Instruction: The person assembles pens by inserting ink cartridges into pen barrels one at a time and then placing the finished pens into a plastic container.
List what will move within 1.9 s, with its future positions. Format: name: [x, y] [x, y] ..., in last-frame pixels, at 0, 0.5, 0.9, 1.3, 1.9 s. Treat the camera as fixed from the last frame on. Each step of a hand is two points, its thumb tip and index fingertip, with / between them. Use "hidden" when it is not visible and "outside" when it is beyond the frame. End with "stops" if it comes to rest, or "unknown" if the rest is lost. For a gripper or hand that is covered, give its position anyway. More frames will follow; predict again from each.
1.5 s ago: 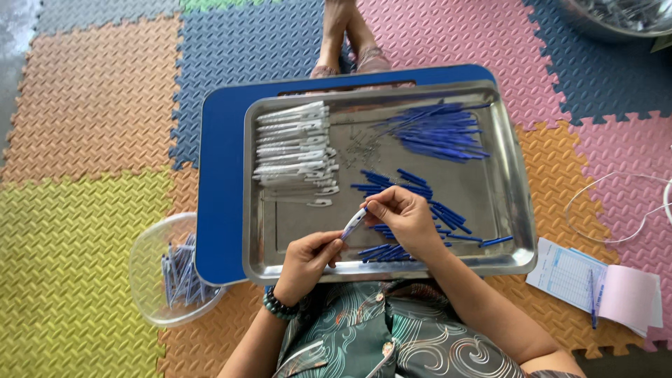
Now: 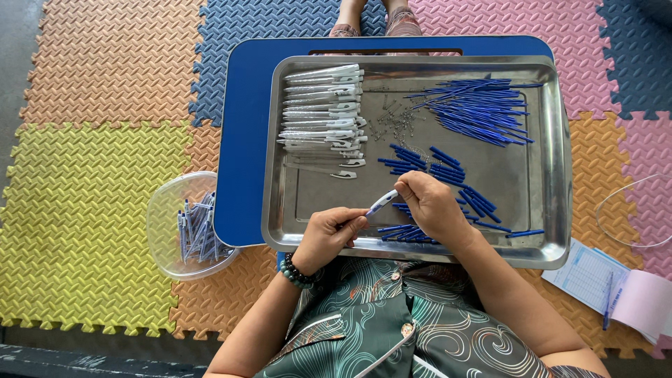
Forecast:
white pen with blue ink cartridge: [381, 203] [382, 205] [228, 165] hidden hidden
clear pen barrel with white clip: [326, 171] [326, 171] [326, 171] [326, 171] [340, 175]
left hand: [364, 220]/[368, 211] [364, 221]/[368, 212] [225, 184]/[226, 176] [186, 194]/[178, 183] [329, 184]/[337, 174]
right hand: [399, 181]/[395, 191] [398, 183]/[403, 200] [437, 153]/[441, 153] [431, 164]/[435, 161] [425, 168]/[421, 159]

